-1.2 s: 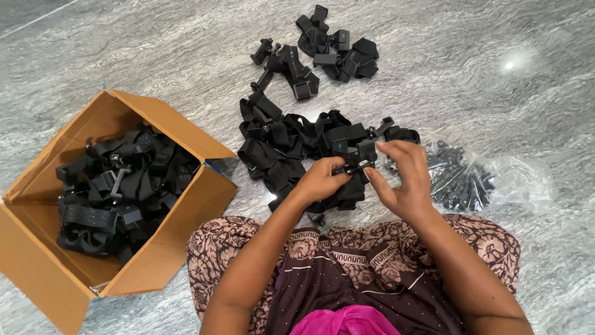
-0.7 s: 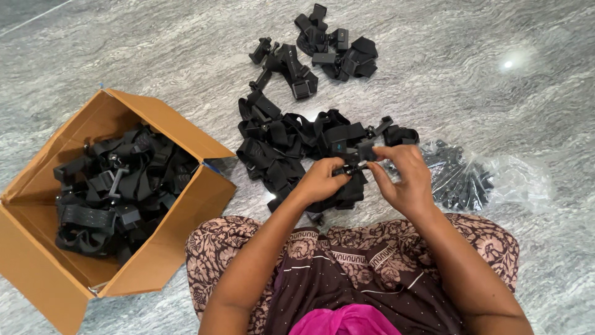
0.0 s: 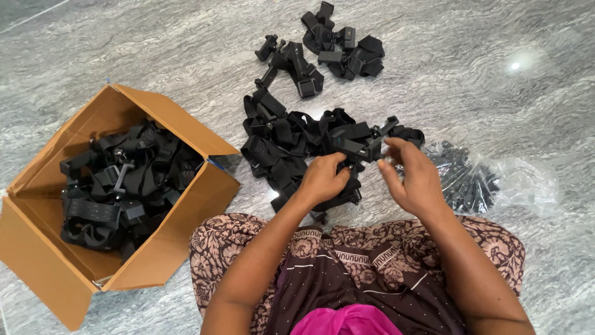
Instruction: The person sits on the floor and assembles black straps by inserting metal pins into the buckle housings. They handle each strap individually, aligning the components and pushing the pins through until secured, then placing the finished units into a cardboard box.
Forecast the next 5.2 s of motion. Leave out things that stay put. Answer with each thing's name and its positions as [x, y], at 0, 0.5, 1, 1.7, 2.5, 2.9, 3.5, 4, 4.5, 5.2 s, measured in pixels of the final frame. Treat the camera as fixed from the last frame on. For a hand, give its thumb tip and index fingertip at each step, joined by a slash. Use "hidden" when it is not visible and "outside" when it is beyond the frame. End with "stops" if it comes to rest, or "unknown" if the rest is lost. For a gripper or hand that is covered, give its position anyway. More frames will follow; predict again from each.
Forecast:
right hand: [380, 162]/[386, 147] [385, 158]/[392, 164] [379, 158]/[389, 161] [377, 162]/[385, 157] [378, 162]/[385, 163] [375, 163]/[386, 159] [377, 162]/[386, 163] [373, 168]/[383, 152] [374, 163]/[385, 162] [374, 163]/[383, 160]

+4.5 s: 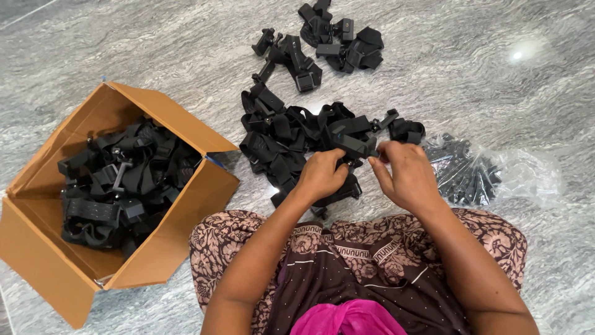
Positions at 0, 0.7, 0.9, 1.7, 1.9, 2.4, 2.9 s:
black strap with phone clamp mount: [351, 154] [349, 153] [349, 153] [359, 165] [362, 168] [360, 170] [356, 152]
left hand: [346, 167]/[346, 158] [344, 164]/[343, 157] [344, 164]/[344, 158] [363, 177]/[354, 168] [363, 183]/[357, 174] [364, 191]/[363, 186] [353, 166]/[355, 157]
right hand: [371, 157]/[382, 155] [372, 157]/[381, 153] [369, 161]/[380, 147] [375, 155]/[390, 154] [377, 158]/[398, 164] [373, 162]/[398, 169] [382, 150]/[393, 162]

